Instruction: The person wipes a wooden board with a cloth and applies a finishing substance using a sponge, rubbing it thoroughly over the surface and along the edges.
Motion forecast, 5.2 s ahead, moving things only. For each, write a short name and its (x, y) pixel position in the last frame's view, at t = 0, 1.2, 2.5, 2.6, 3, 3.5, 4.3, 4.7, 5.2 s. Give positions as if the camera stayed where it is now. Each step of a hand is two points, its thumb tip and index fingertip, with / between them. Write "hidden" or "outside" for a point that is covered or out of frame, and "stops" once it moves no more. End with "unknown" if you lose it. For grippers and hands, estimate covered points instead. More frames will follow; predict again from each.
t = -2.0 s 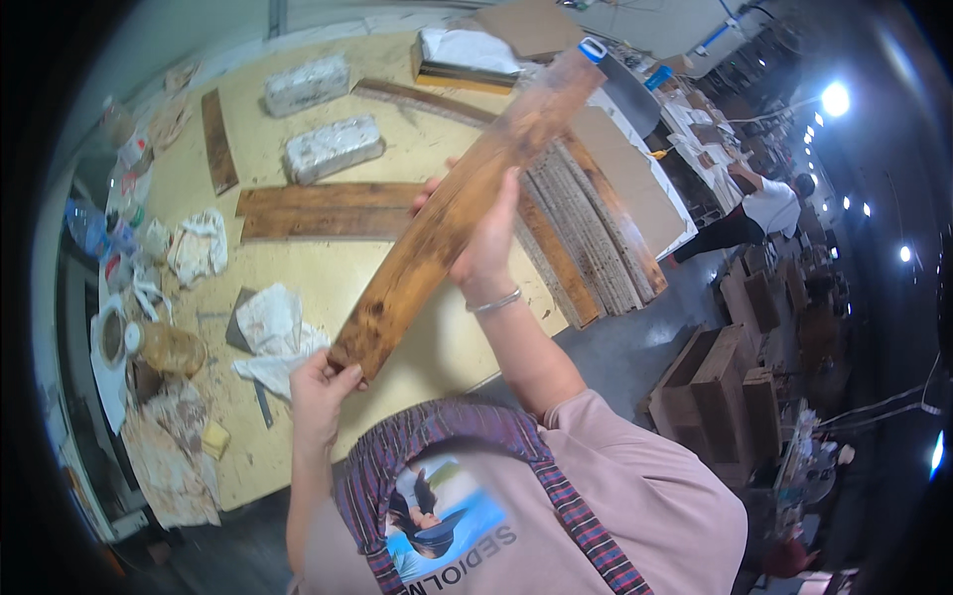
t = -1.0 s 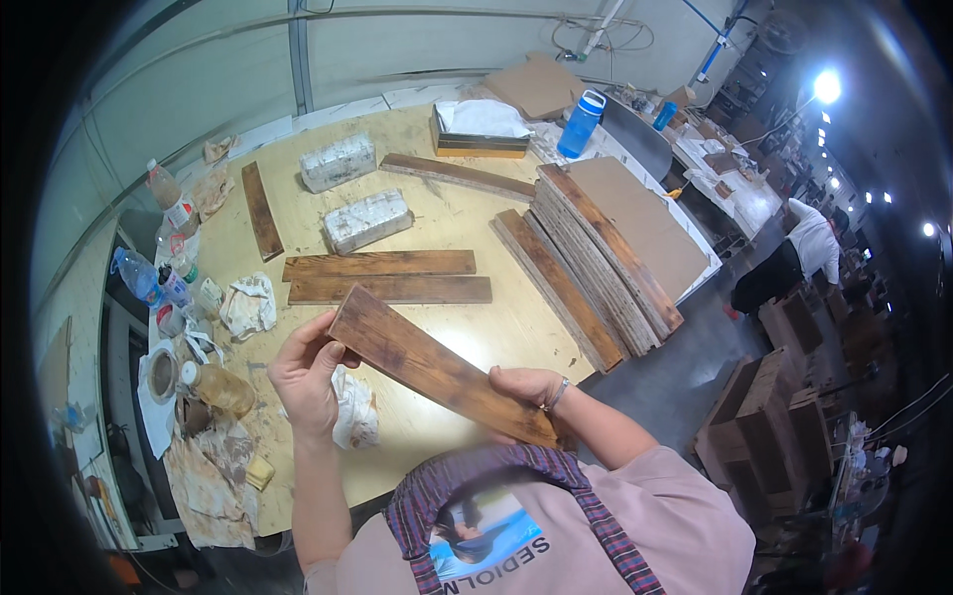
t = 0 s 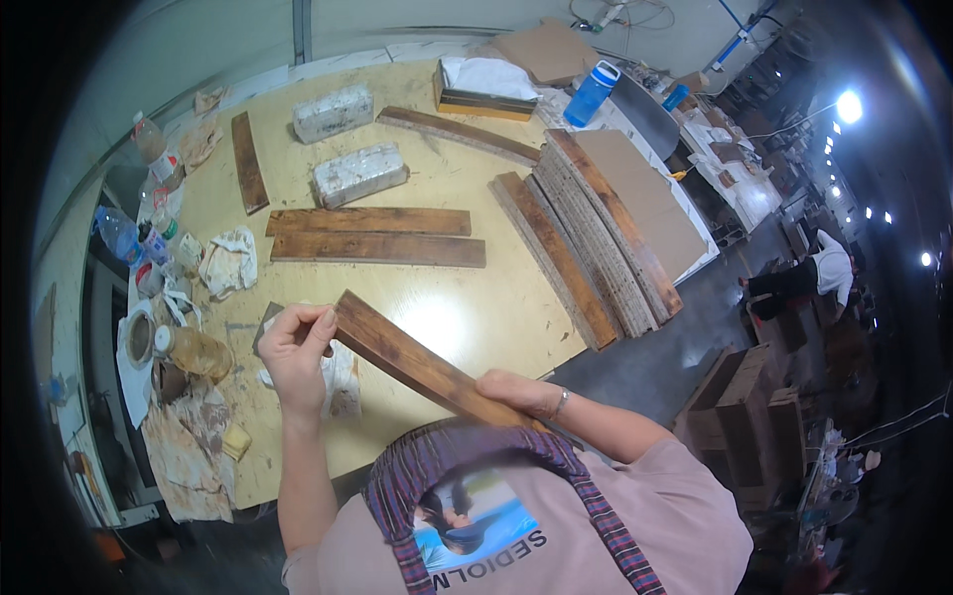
stained wooden board: (439, 378) (452, 409) (459, 418) (448, 419) (447, 374) (477, 349) (489, 341) stops
gray sanding block: (268, 324) (229, 319) (338, 391) (327, 372) (286, 371) (330, 367) (327, 342) (317, 346) (318, 327)
left hand: (330, 314)/(332, 319) (239, 330)/(206, 320) (334, 403)/(323, 351) (329, 394)/(319, 346) (265, 376)/(290, 342) (341, 376)/(334, 335) (353, 375)/(345, 315) (358, 356)/(346, 320) (384, 386)/(367, 388)
right hand: (471, 388)/(454, 398) (460, 434)/(451, 404) (466, 447)/(465, 405) (465, 448)/(462, 406) (454, 394)/(423, 366) (402, 401)/(397, 387) (406, 376)/(420, 369) (407, 379)/(415, 367) (400, 397)/(406, 387)

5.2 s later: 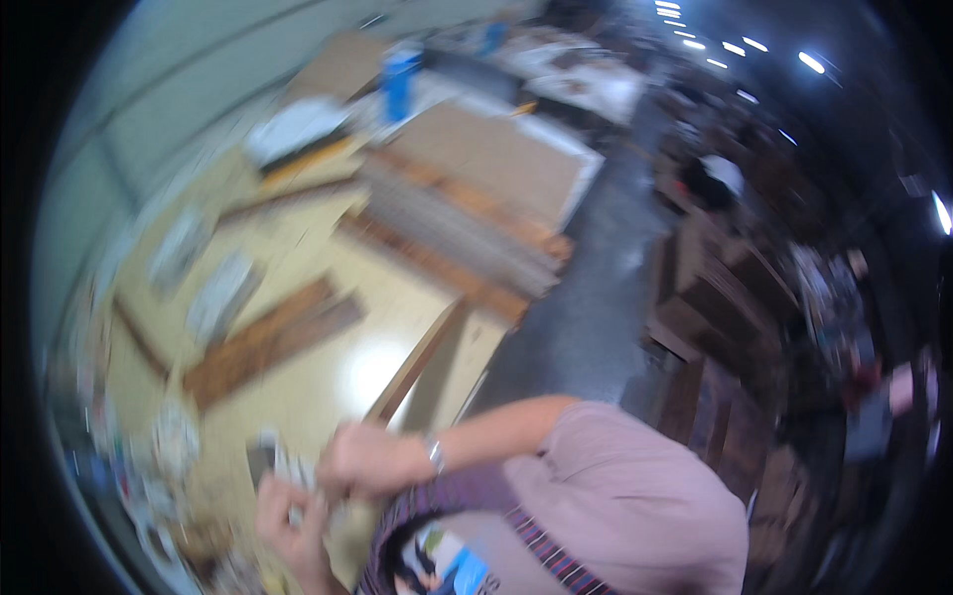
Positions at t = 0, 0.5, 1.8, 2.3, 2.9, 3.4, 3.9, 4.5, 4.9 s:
stained wooden board: (396, 393) (411, 389) (377, 414) (378, 407) (393, 410) (377, 466) (373, 471) (372, 452) (375, 455)
yellow sponge: (267, 576) (267, 576) (299, 527) hidden hidden hidden hidden (232, 532) (232, 532)
left hand: (321, 496)/(311, 504) (276, 490)/(280, 485) (309, 528)/(273, 500) (292, 517)/(273, 503) (211, 504)/(223, 496) (228, 462)/(227, 451) (235, 465)/(228, 449) (241, 458)/(241, 443) (237, 448)/(254, 460)
right hand: (349, 488)/(348, 479) (367, 476)/(360, 465) (346, 503)/(339, 484) (334, 505)/(331, 487) (351, 470)/(339, 457) (435, 463)/(441, 459) (428, 461)/(438, 464) (426, 447)/(433, 455) (425, 451)/(433, 458)

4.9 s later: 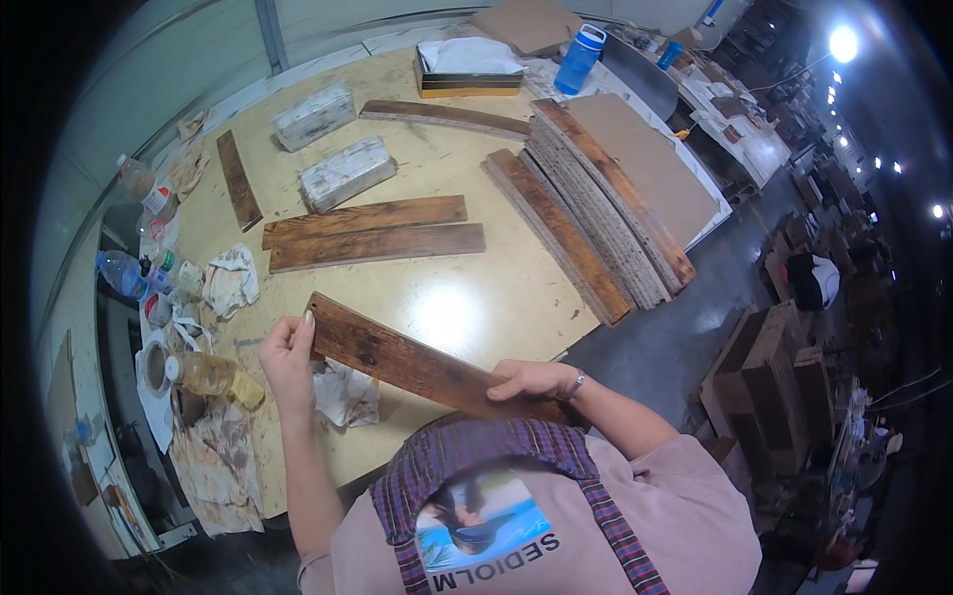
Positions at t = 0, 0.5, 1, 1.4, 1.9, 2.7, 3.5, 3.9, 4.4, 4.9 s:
stained wooden board: (439, 376) (462, 374) (469, 386) (433, 279) (471, 162) (488, 176) (453, 198) (425, 209) (386, 222) (415, 203)
yellow sponge: (247, 390) (247, 390) (247, 390) (247, 390) (247, 390) (247, 390) (247, 390) (240, 390) (319, 350) (409, 408)
white cloth: (345, 393) (345, 393) (343, 338) (278, 276) (356, 383) (324, 325) stops
left hand: (304, 313)/(314, 332) (324, 346)/(325, 344) (337, 327)/(329, 319) (255, 259)/(247, 235) (339, 378)/(343, 373) (356, 330)/(368, 316) (405, 353)/(402, 339) (258, 382)/(242, 388) (326, 368)/(298, 333) (397, 420)/(395, 381)
right hand: (486, 394)/(486, 405) (501, 379)/(500, 400) (495, 396)/(506, 404) (466, 291)/(464, 328) (516, 141)/(454, 155) (549, 154)/(464, 154) (489, 166)/(438, 180) (427, 222)/(418, 219) (387, 225)/(376, 228) (416, 187)/(409, 193)

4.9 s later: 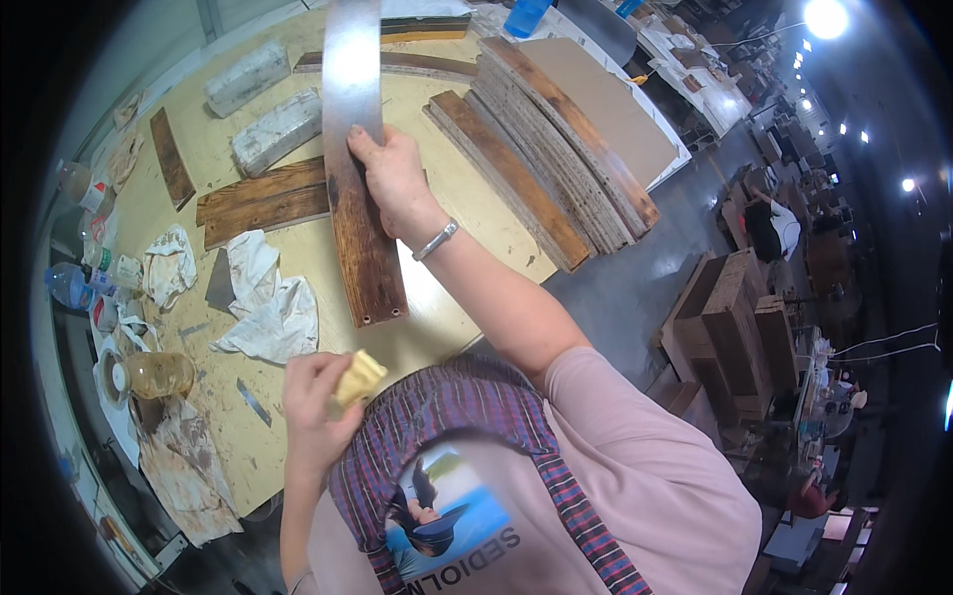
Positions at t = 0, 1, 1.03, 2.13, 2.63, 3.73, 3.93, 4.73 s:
stained wooden board: (351, 149) (339, 162) (338, 162) (301, 220) (321, 280) (379, 338) (405, 318) (503, 159)
yellow sponge: (357, 381) (301, 324) (304, 320) (317, 292) (248, 282) (224, 412) stops
left hand: (348, 394)/(340, 350) (320, 349)/(290, 307) (320, 346)/(290, 300) (303, 320)/(305, 277) (257, 309)/(229, 273) (251, 316)/(264, 313) (235, 304)/(266, 310) (301, 332)/(287, 314)
right hand: (353, 130)/(346, 138) (338, 142)/(328, 151) (337, 143)/(328, 152) (302, 223)/(298, 233) (352, 278)/(364, 287) (408, 378)/(404, 322) (427, 348)/(423, 291) (440, 211)/(442, 191)

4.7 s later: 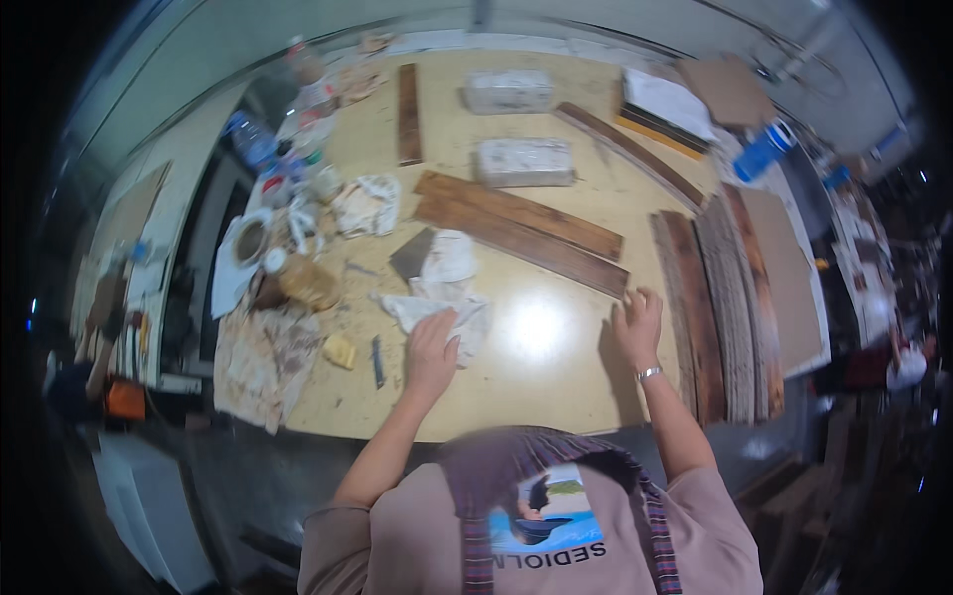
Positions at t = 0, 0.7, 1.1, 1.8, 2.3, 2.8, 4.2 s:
clear bottle with green label: (320, 176) (320, 176) (320, 176) (318, 167) (283, 207) (279, 211) (277, 212)
flat wooden stick: hidden (251, 320) (268, 295) (269, 294) (257, 301) (256, 305) (256, 291)
left hand: (455, 339)/(453, 317) (254, 328)/(245, 323) (258, 308)/(261, 308) (263, 308)/(266, 309) (253, 321)/(256, 319) (253, 324)/(256, 325) (252, 289)/(249, 289)
right hand: (620, 310)/(630, 294) (480, 354)/(474, 329) (336, 299)/(344, 255) (311, 166)/(328, 148) (282, 243)/(273, 237) (271, 254)/(272, 250) (269, 258)/(270, 253)

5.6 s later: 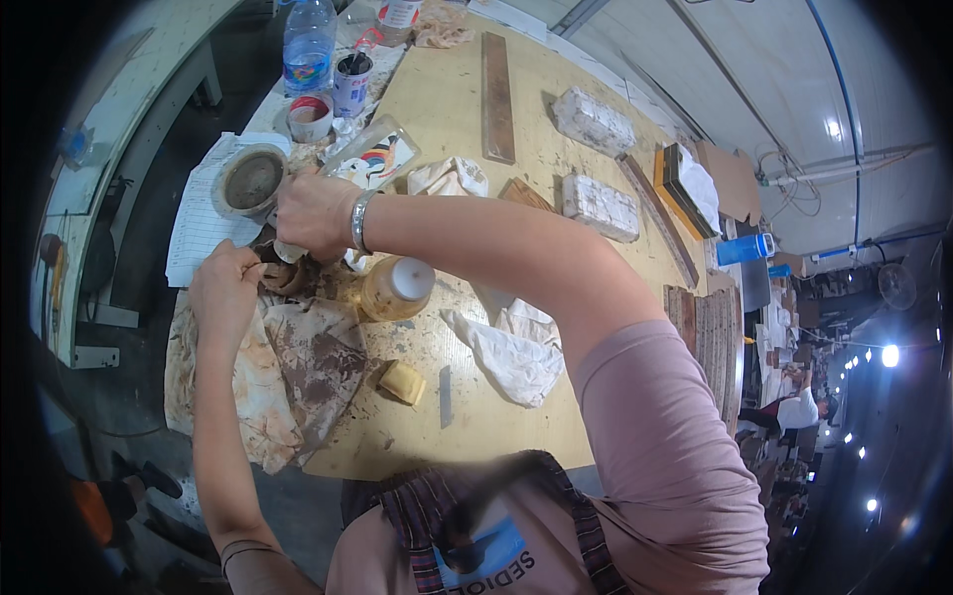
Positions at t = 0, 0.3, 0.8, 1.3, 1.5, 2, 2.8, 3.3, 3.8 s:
stained wooden board: (595, 287) (595, 287) (595, 287) (595, 287) (595, 287) (595, 287) (619, 322) (662, 402) (764, 410)
white cloth: (515, 351) (515, 351) (515, 351) (515, 351) (515, 351) (515, 351) (530, 329) (612, 335) (691, 389)
clear bottle with green label: (354, 167) (359, 166) (369, 159) (426, 139) (429, 132) stops
flat wooden stick: (270, 271) (264, 272) (264, 269) (262, 269) (265, 265) (225, 299) hidden hidden hidden
left hand: (258, 268)/(252, 266) (252, 258)/(246, 257) (240, 272)/(237, 273) (233, 278)/(238, 282) (237, 275)/(243, 276) (225, 324)/(220, 308) (534, 361)/(543, 340) (599, 333)/(616, 315) (660, 403)/(680, 385)
right hand: (319, 236)/(316, 226) (321, 235)/(319, 223) (335, 220)/(318, 202) (412, 138)/(423, 112) (418, 132)/(430, 109) (499, 162)/(512, 146) (586, 334)/(604, 313) (622, 427)/(642, 405) (702, 353)/(683, 335)

